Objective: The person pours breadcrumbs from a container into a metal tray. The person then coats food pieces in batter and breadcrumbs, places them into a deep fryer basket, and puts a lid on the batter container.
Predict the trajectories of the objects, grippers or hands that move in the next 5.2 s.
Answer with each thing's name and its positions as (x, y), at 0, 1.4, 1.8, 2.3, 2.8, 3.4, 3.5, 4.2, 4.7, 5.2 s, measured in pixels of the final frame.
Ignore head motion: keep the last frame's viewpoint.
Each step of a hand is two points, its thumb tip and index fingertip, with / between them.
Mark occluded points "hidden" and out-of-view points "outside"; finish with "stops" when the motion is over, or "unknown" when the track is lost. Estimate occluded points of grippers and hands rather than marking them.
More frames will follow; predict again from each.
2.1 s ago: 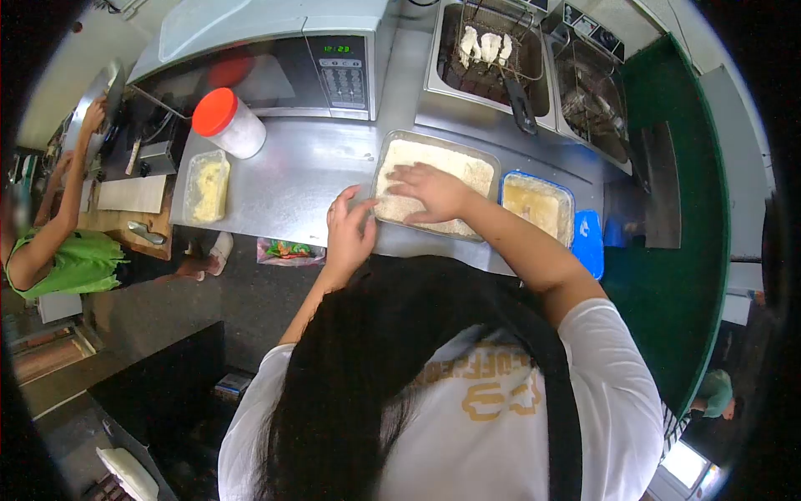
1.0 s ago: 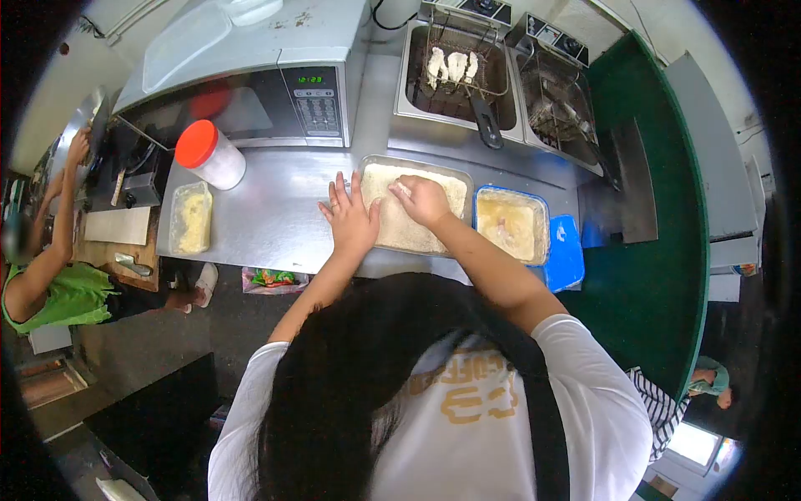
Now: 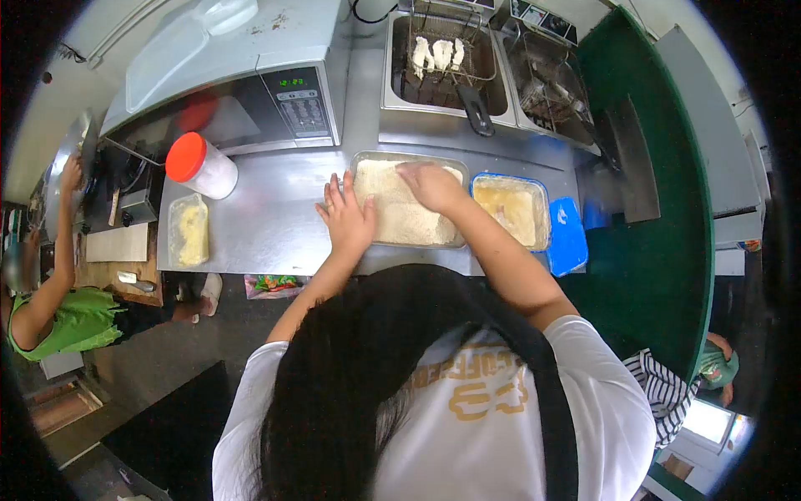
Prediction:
breaded food strip: (408, 175) (452, 189) (506, 33) (462, 57) stops
left hand: (371, 200)/(345, 173) (373, 201)/(355, 179) (372, 201)/(358, 181) (371, 201)/(357, 181) (373, 204)/(366, 182) (502, 209)/(502, 206) (501, 207)/(499, 202) (518, 208)/(515, 206) (506, 220)/(503, 219) (531, 219)/(530, 213)
right hand: (402, 172)/(403, 175) (460, 182)/(458, 178) (509, 27)/(509, 22) (481, 42)/(486, 37) (419, 215)/(410, 195) (585, 230)/(585, 220) (586, 235)/(586, 226) (594, 225)/(595, 216) (593, 231)/(595, 222) (591, 234)/(594, 225)

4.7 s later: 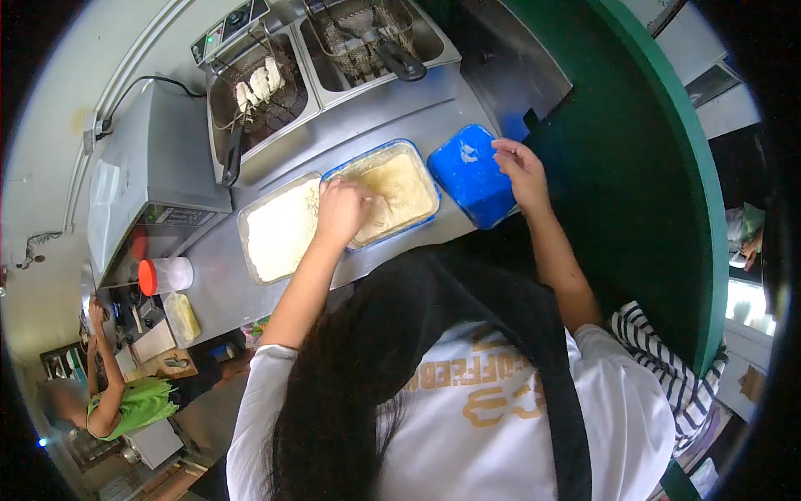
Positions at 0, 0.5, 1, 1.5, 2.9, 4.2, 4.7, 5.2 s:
breaded food strip: (374, 202) (373, 194) (384, 221) (273, 230) hidden (273, 211) (281, 219) (289, 227)
left hand: (367, 206)/(367, 205) (375, 198)/(375, 191) (374, 223)/(378, 217) (268, 246)/(268, 233) (247, 260)/(227, 244) (247, 258)/(227, 243) stops
right hand: (493, 157)/(493, 145) (487, 164)/(487, 151) (472, 190)/(471, 175) (323, 215)/(322, 205) (266, 258)/(253, 252) (251, 222)/(266, 220) (296, 236)/(293, 224) (282, 250)/(282, 234)

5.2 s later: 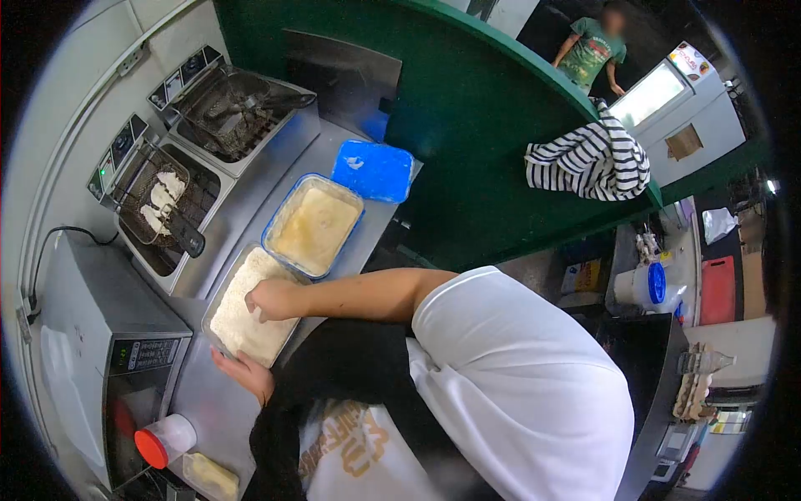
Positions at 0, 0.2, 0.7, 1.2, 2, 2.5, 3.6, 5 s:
breaded food strip: (254, 304) (255, 308) (257, 322) (168, 275) (164, 210) stops
left hand: (237, 352)/(212, 346) (237, 353)/(213, 348) (238, 354)/(213, 350) (236, 354)/(212, 351) (238, 356)/(212, 351) (240, 351)/(216, 345) (320, 228)/(308, 223) (306, 250)/(300, 251)
right hand: (263, 322)/(253, 309) (262, 322)/(252, 310) (259, 330)/(251, 320) (169, 287)/(157, 280) (145, 186)/(157, 176) (272, 305)/(244, 294) (407, 154)/(408, 161) (378, 169)/(379, 173)

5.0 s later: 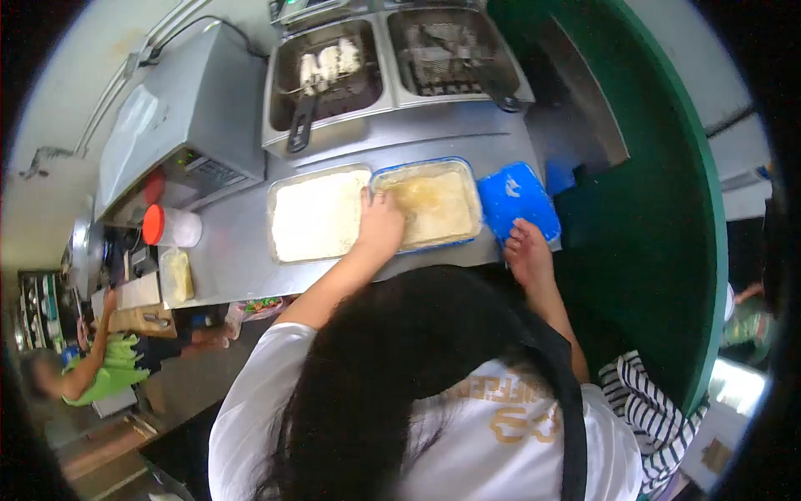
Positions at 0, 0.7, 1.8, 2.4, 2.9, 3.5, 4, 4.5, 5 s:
left hand: (399, 219)/(395, 213) (414, 224)/(409, 214) (260, 260)/(259, 243) (252, 253)/(248, 237) (252, 253)/(247, 237) (255, 266)/(250, 251) (251, 262)/(248, 245) (249, 264)/(245, 249) (242, 267)/(236, 251)
right hand: (520, 221)/(518, 225) (515, 212)/(511, 215) (321, 244)/(336, 199) (324, 254)/(341, 222) (288, 239)/(285, 225) (282, 245)/(283, 238) (310, 241)/(325, 222) (304, 226)/(318, 207) (292, 230)/(298, 218)

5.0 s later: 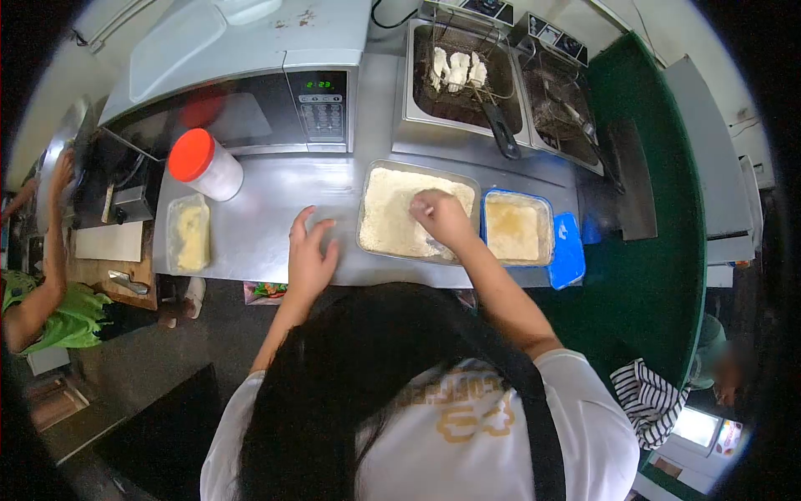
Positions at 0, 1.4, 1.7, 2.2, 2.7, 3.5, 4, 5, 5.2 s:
breaded food strip: (423, 207) (412, 196) (404, 193) (398, 196) (421, 192) (412, 198) (418, 192) (476, 73) (477, 73)
left hand: (331, 244)/(329, 224) (326, 258)/(329, 242) (329, 261)/(330, 246) (326, 264)/(327, 250) (328, 264)/(330, 252) (339, 257)/(342, 244) (344, 253)/(348, 242) (330, 255)/(332, 245) (331, 255)/(332, 243)
right hand: (408, 219)/(414, 208) (395, 203)/(399, 180) (389, 208)/(393, 182) (390, 212)/(392, 184) (404, 188)/(410, 189) (422, 205)/(425, 189) (415, 204)/(416, 190) (479, 68)/(479, 59) (502, 42)/(508, 41)

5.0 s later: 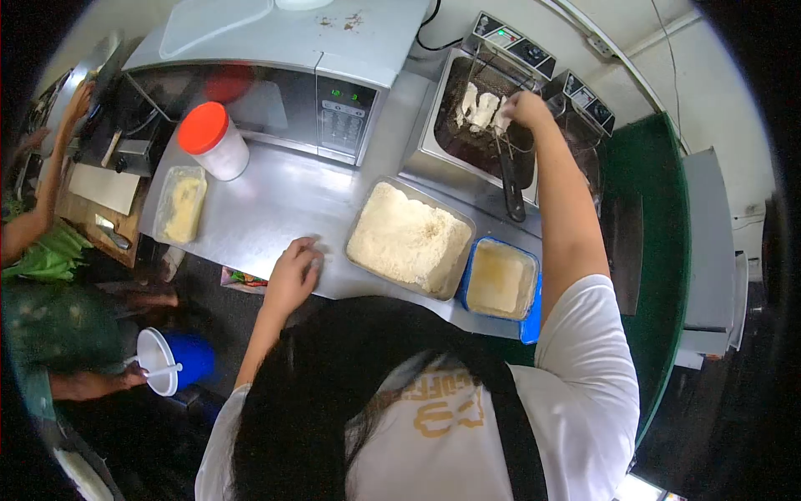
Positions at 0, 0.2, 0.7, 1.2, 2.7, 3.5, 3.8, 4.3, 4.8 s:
breaded food strip: (502, 118) (503, 118) (503, 118) (503, 118) (503, 118) (520, 124) (507, 142) hidden hidden
wire fryer basket with black handle: (494, 109) (494, 109) (494, 109) (494, 109) (494, 109) (520, 120) (507, 143) stops
left hand: (315, 266)/(319, 256) (315, 266)/(320, 255) (353, 276)/(360, 264) (416, 282)/(426, 271) (408, 291)/(413, 278) (339, 287)/(343, 275) (342, 277)/(349, 263) (337, 271)/(344, 258) (325, 267)/(334, 255)
right hand: (506, 114)/(509, 106) (537, 97)/(543, 96) (432, 251)/(435, 248) (543, 285)/(542, 283) (538, 203)/(503, 221) (551, 197)/(533, 204) (533, 218)/(520, 228) (456, 250)/(463, 259) (414, 262)/(408, 232)

